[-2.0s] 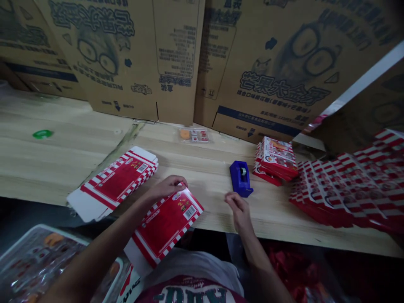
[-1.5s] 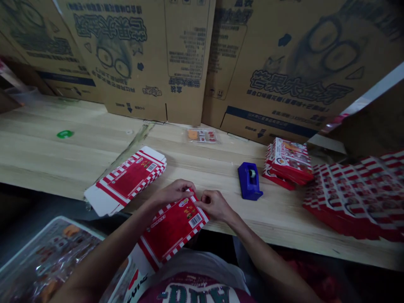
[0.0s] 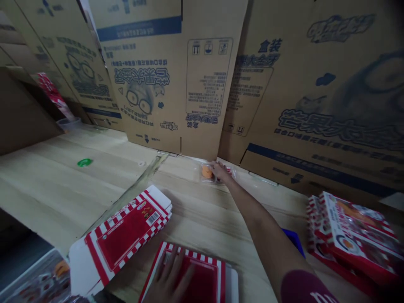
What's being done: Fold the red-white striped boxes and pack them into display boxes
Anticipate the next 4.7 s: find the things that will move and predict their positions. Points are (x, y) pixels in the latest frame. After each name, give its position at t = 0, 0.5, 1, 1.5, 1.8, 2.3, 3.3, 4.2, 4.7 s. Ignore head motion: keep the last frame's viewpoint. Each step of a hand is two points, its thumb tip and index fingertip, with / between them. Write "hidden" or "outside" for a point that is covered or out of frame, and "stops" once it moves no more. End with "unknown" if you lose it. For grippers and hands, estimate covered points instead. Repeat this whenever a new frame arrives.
red-white striped box: (192, 276) (180, 290) (163, 282) (166, 286) (168, 286) (177, 277) outside outside outside
clear plastic candy packet: hidden (219, 204) (237, 271) (225, 273) (228, 258) hidden hidden hidden hidden
left hand: (180, 297)/(191, 269) outside/(193, 259) outside/(172, 250) outside/(179, 254) outside/(179, 254) (195, 302)/(178, 248) (185, 294)/(177, 296) (181, 297)/(180, 299) (186, 301)/outside

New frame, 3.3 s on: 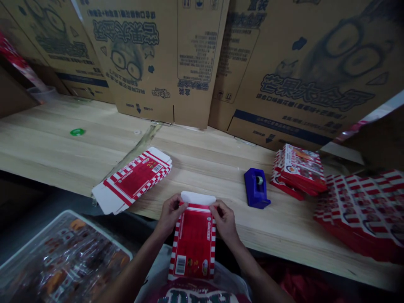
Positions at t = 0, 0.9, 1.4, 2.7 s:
left hand: (188, 204)/(182, 207) (186, 202)/(185, 205) (189, 205)/(190, 208) (198, 205)/(195, 208)
right hand: (211, 206)/(212, 209) (207, 203)/(206, 205) (210, 207)/(210, 211) (262, 209)/(261, 212)

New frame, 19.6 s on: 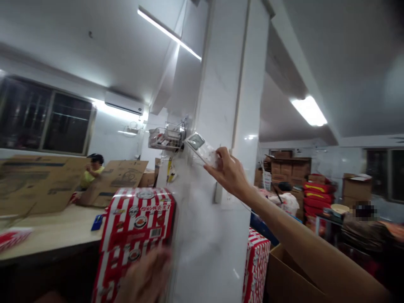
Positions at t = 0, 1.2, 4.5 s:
white remote control: (203, 150) (159, 142) hidden
left hand: (176, 234)/(177, 230) (167, 138)/(161, 141) unknown
right hand: (206, 165)/(215, 157) (166, 158)/(170, 146) unknown

